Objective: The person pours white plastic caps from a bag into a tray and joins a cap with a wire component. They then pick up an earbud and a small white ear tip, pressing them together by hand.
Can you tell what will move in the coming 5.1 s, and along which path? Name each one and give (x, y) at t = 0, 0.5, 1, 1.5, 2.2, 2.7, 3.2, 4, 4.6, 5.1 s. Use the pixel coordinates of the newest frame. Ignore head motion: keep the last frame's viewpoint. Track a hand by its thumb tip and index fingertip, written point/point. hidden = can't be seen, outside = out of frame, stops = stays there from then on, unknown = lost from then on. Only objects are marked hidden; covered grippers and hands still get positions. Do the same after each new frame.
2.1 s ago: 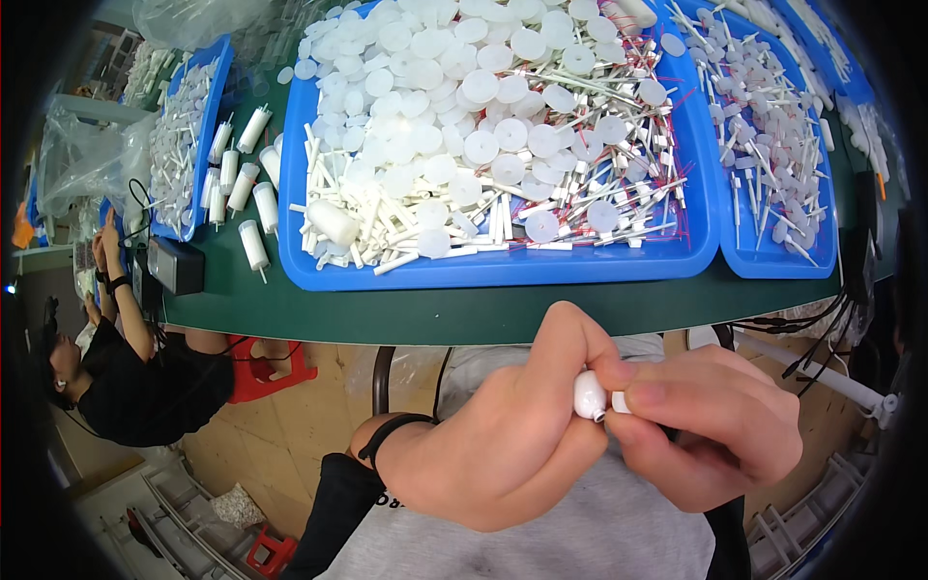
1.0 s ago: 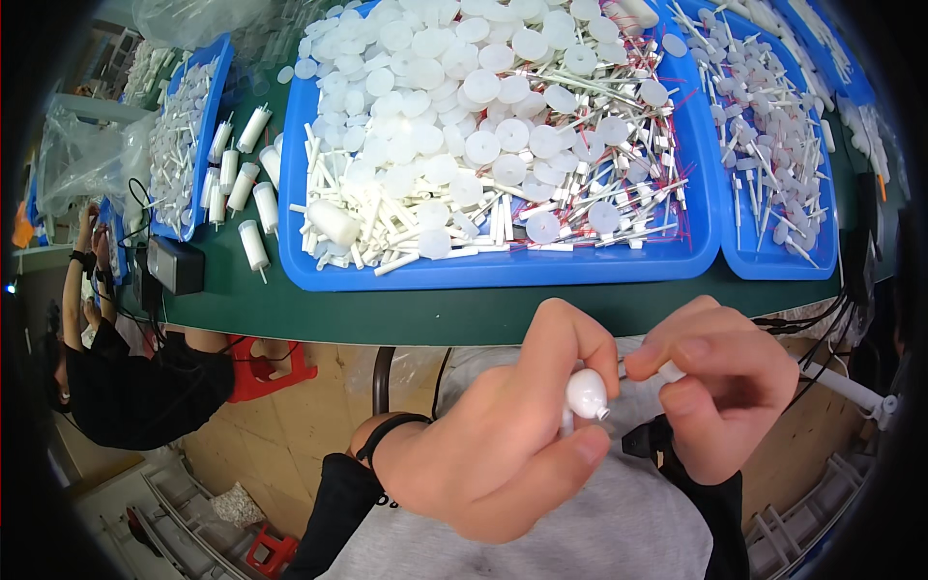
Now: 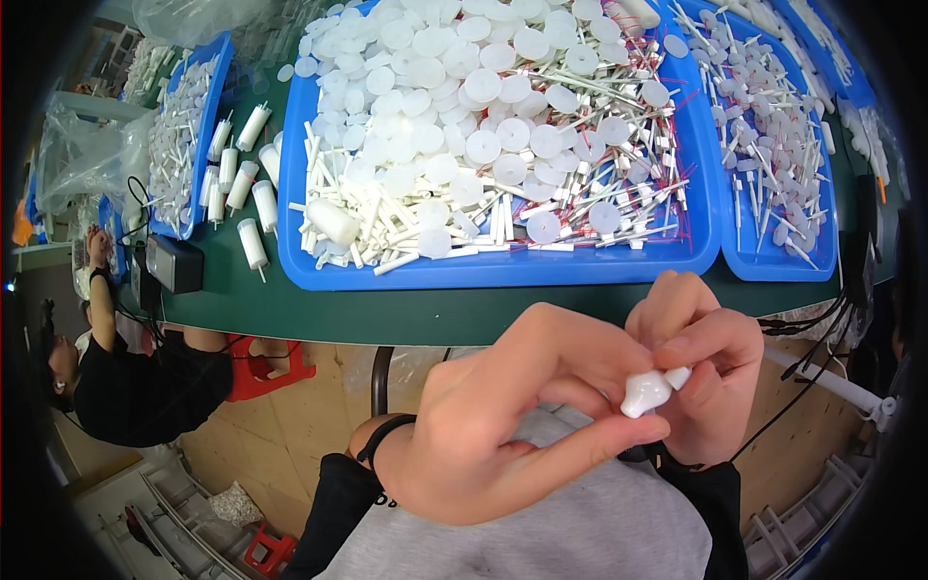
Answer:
white wireless earbud: (645, 391) (641, 395) (631, 397) (622, 398) (613, 389) (611, 384) (603, 397) (607, 421) (608, 397) (614, 388)
small white silicone ear tip: (677, 377) (670, 370) (655, 374) (647, 380) (633, 413) (629, 409) (632, 417) (637, 430) (636, 408) (635, 394)
left hand: (621, 423)/(614, 347) (626, 433)/(601, 359) (623, 442)/(592, 375) (614, 436)/(586, 374) (605, 415)/(611, 346) (607, 419)/(611, 349) (587, 420)/(598, 355) (589, 447)/(597, 378) (596, 436)/(590, 353) (590, 398)/(602, 353)
right hand: (665, 392)/(656, 353) (678, 378)/(657, 350) (662, 380)/(642, 360) (656, 398)/(634, 364) (595, 445)/(643, 384) (599, 426)/(636, 388) (623, 427)/(635, 392) (629, 473)/(635, 415) (625, 476)/(649, 427) (633, 412)/(623, 356)

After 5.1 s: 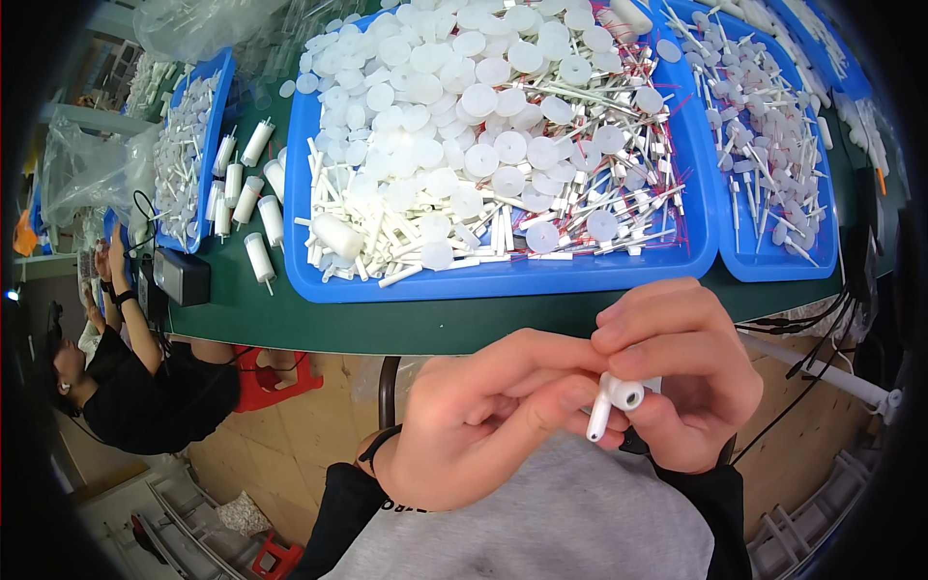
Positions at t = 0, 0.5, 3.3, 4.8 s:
small white silicone ear tip: (632, 397) (589, 393) hidden hidden
left hand: (588, 402)/(601, 358) (585, 427)/(617, 364) (466, 297)/(477, 274) (511, 274)/(502, 235)

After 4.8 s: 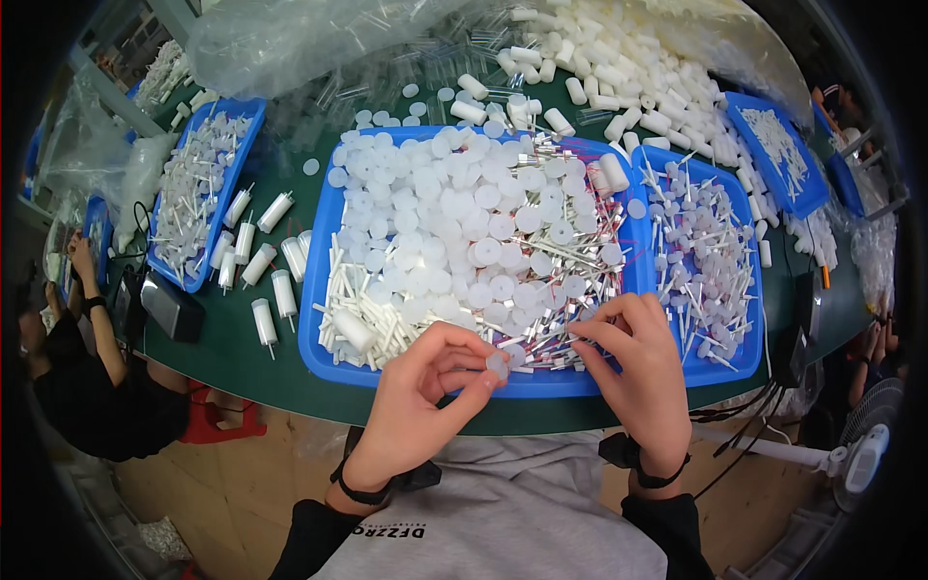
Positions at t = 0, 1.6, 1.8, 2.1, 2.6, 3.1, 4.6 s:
translucent round plastic cap: (497, 368) (500, 365) (499, 366) (499, 368) (495, 381) (520, 380) (524, 399)
metal pin component with red wires: hidden hidden hidden (587, 346) (630, 336) (614, 387) (611, 391)
left hand: (492, 379)/(489, 351) (496, 385)/(492, 349) (496, 385)/(492, 349) (496, 386)/(491, 350) (501, 402)/(505, 365) (513, 404)/(533, 358) (520, 425)/(532, 375)
right hand: (589, 345)/(588, 327) (592, 350)/(590, 331) (592, 348)/(588, 333) (591, 351)/(596, 340) (618, 341)/(620, 328) (615, 389)/(628, 375) (591, 397)/(616, 381)

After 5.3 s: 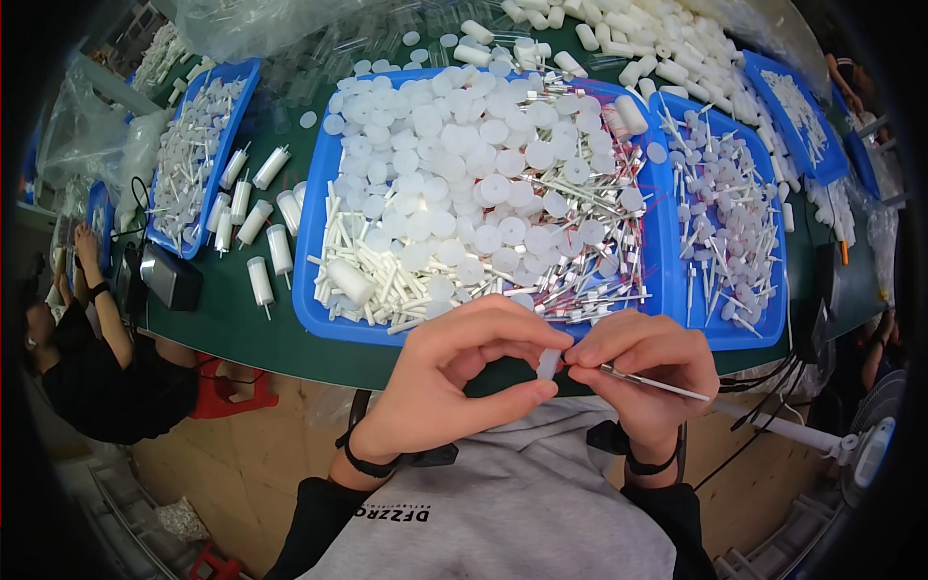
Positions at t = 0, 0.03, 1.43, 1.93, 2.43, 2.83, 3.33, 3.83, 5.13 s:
translucent round plastic cap: (548, 364) (548, 363) (549, 361) (551, 366) (559, 370) (548, 365) (537, 391) (534, 410) (359, 326)
metal pin component with red wires: (638, 378) (638, 379) (638, 372) (640, 386) (624, 390) (575, 364) (559, 387) (544, 413) (379, 331)
left hand: (540, 397)/(559, 337) (540, 397)/(560, 337) (542, 394)/(544, 329) (542, 398)/(546, 336) (546, 409)/(558, 345) (539, 403)/(543, 337) (525, 405)/(532, 368) (519, 415)/(528, 390) (379, 352)/(364, 298)
right hand: (575, 377)/(615, 361) (575, 378)/(616, 362) (574, 378)/(618, 355) (576, 389)/(617, 364) (568, 407)/(598, 369) (576, 379)/(589, 347) (561, 397)/(575, 372) (547, 399)/(539, 399) (542, 303)/(528, 292)

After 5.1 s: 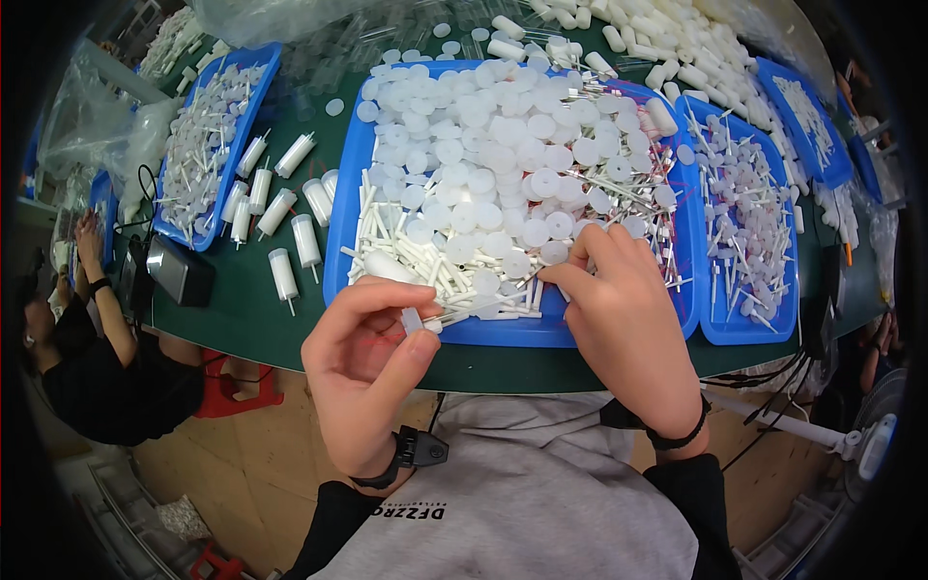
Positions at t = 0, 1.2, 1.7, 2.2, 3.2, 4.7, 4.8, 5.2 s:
translucent round plastic cap: (412, 320) (483, 346) (492, 343) (549, 368) (567, 362) hidden hidden hidden
metal pin component with red wires: (434, 326) (535, 341) (543, 342) (577, 360) (593, 362) hidden hidden hidden
thin white sleeve tube: hidden (617, 335) (628, 340) (595, 357) (610, 364) hidden hidden hidden
left hand: (432, 348)/(418, 291) (499, 375)/(485, 308) (506, 371)/(497, 311) (549, 393)/(557, 337) (570, 401)/(573, 312) unknown
right hand: (584, 298)/(571, 287) (605, 347)/(660, 331) (611, 349)/(648, 347) (598, 366)/(616, 354) (618, 365)/(635, 348) (683, 316)/(691, 306) (682, 318)/(690, 307) (606, 442)/(653, 384)

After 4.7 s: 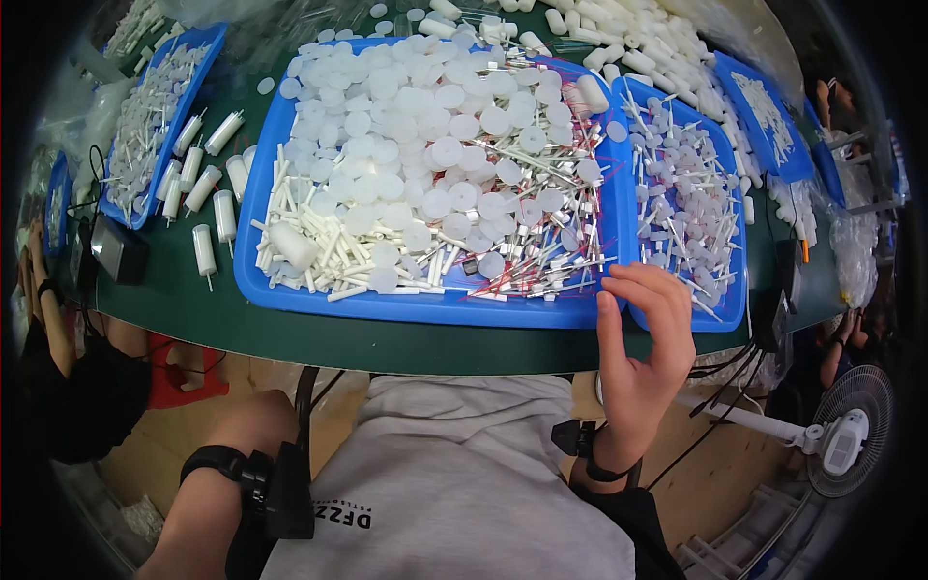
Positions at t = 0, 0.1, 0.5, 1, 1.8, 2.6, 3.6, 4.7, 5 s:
white wireless earbud: hidden hidden (514, 389) (525, 388) (504, 369) (497, 375) (453, 381) (446, 362) (453, 361)
small white silicone ear tip: hidden hidden (534, 410) (543, 407) (527, 381) (546, 372) (575, 367) (547, 375) (553, 371)
right hand: (607, 299)/(615, 288) (605, 301)/(613, 289) (507, 434)/(545, 370) (511, 411)/(537, 368) (519, 385)/(530, 363) (526, 371)/(542, 347) (588, 364)/(557, 338) (542, 384)/(560, 348) (532, 381)/(562, 345)

